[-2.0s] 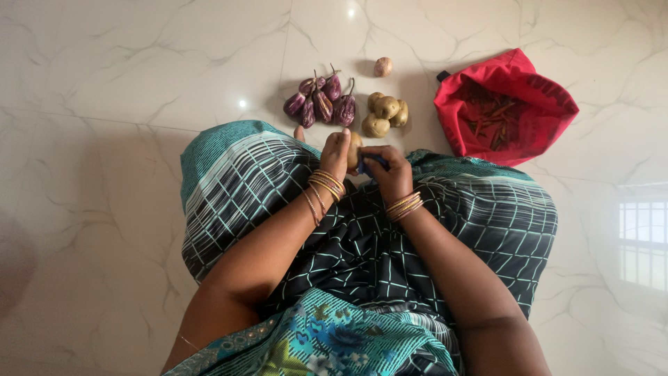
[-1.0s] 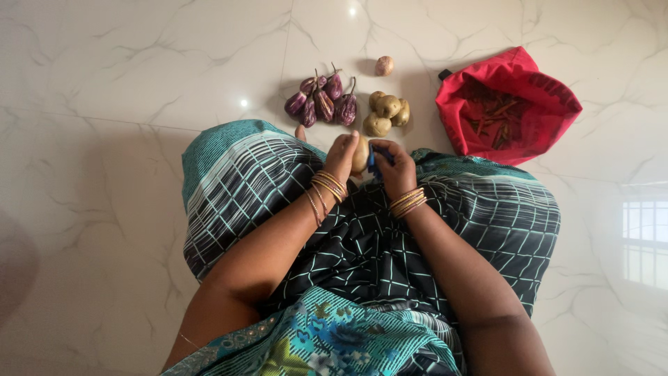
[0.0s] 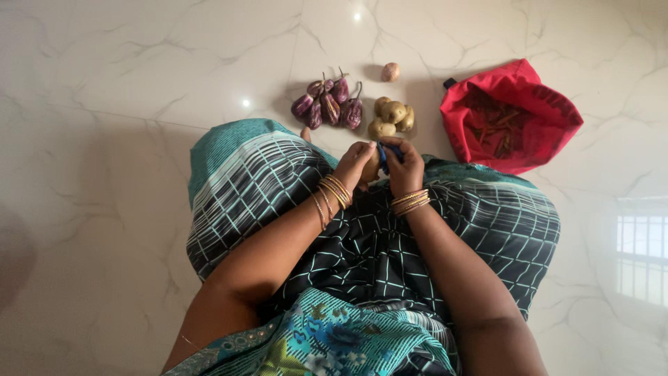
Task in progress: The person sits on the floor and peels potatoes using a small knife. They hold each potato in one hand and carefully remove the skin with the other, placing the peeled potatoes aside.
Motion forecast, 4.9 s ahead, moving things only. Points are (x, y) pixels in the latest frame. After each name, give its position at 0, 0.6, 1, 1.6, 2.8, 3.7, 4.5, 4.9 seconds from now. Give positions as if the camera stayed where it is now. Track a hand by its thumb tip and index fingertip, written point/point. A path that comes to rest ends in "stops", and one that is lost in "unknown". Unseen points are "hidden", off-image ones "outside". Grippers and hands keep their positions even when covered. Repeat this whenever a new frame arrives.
oval brown potato: (371, 166) (372, 158) (366, 148) (411, 123) (401, 131) stops
small blue peeler knife: (384, 156) (380, 150) (391, 147) (405, 144) (423, 140) hidden hidden (535, 82)
left hand: (369, 144)/(373, 152) (363, 141)/(368, 147) (356, 135)/(363, 143) (368, 137)/(376, 149) (352, 131)/(362, 138) (378, 137)/(379, 145) (381, 141)/(382, 148) (382, 145)/(383, 151)
right hand: (385, 149)/(385, 141) (378, 147)/(375, 138) (364, 157)/(366, 140) (413, 120)/(416, 118) (417, 140)/(424, 130) (532, 108)/(528, 100) (519, 103)/(521, 97) (512, 86)/(524, 71)

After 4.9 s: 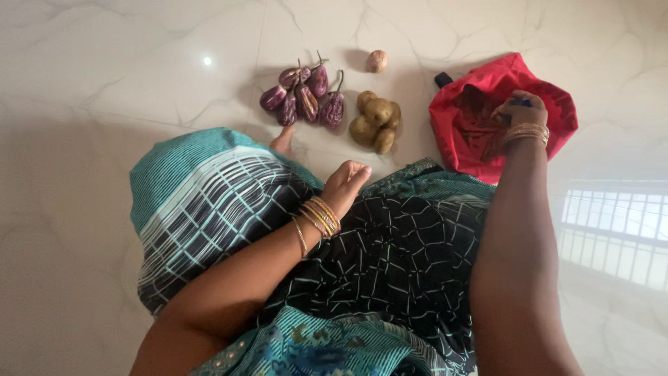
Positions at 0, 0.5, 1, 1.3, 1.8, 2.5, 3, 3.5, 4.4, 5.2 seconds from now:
small blue peeler knife: (524, 102) (393, 162) (381, 187) (391, 180) (385, 175) (381, 179) (372, 183) (373, 183) (383, 173) (379, 176)
left hand: (367, 170)/(367, 173) (374, 178)/(374, 170) (364, 171)/(369, 163) (369, 180)/(376, 169) (364, 178)/(371, 166) (363, 175)/(369, 159) (359, 175)/(365, 164) (361, 174)/(365, 156) stops
right hand: (501, 104)/(514, 89) (377, 170)/(384, 151) (387, 187)/(388, 173) (396, 182)/(394, 169) (383, 177)/(384, 167) (380, 182)/(380, 168) (370, 186)/(368, 173) (371, 186)/(370, 172) (377, 173)/(382, 162) (379, 180)/(378, 166)

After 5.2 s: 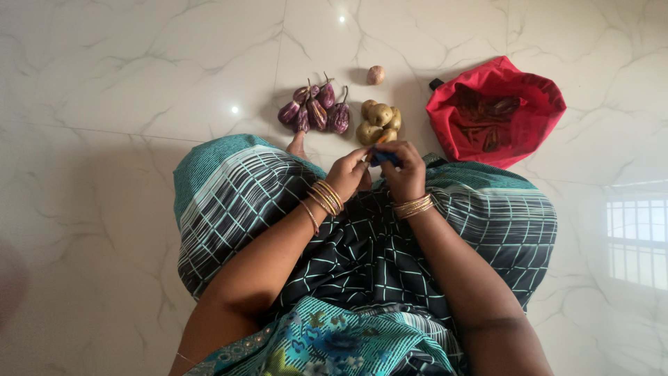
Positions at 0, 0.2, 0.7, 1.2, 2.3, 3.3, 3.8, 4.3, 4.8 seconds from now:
right hand: (383, 162)/(380, 148) (381, 158)/(381, 146) (376, 162)/(376, 149) (375, 164)/(373, 151) (375, 162)/(373, 150) (377, 161)/(373, 149) (374, 163)/(367, 151) (377, 160)/(372, 150) (382, 155)/(380, 142)

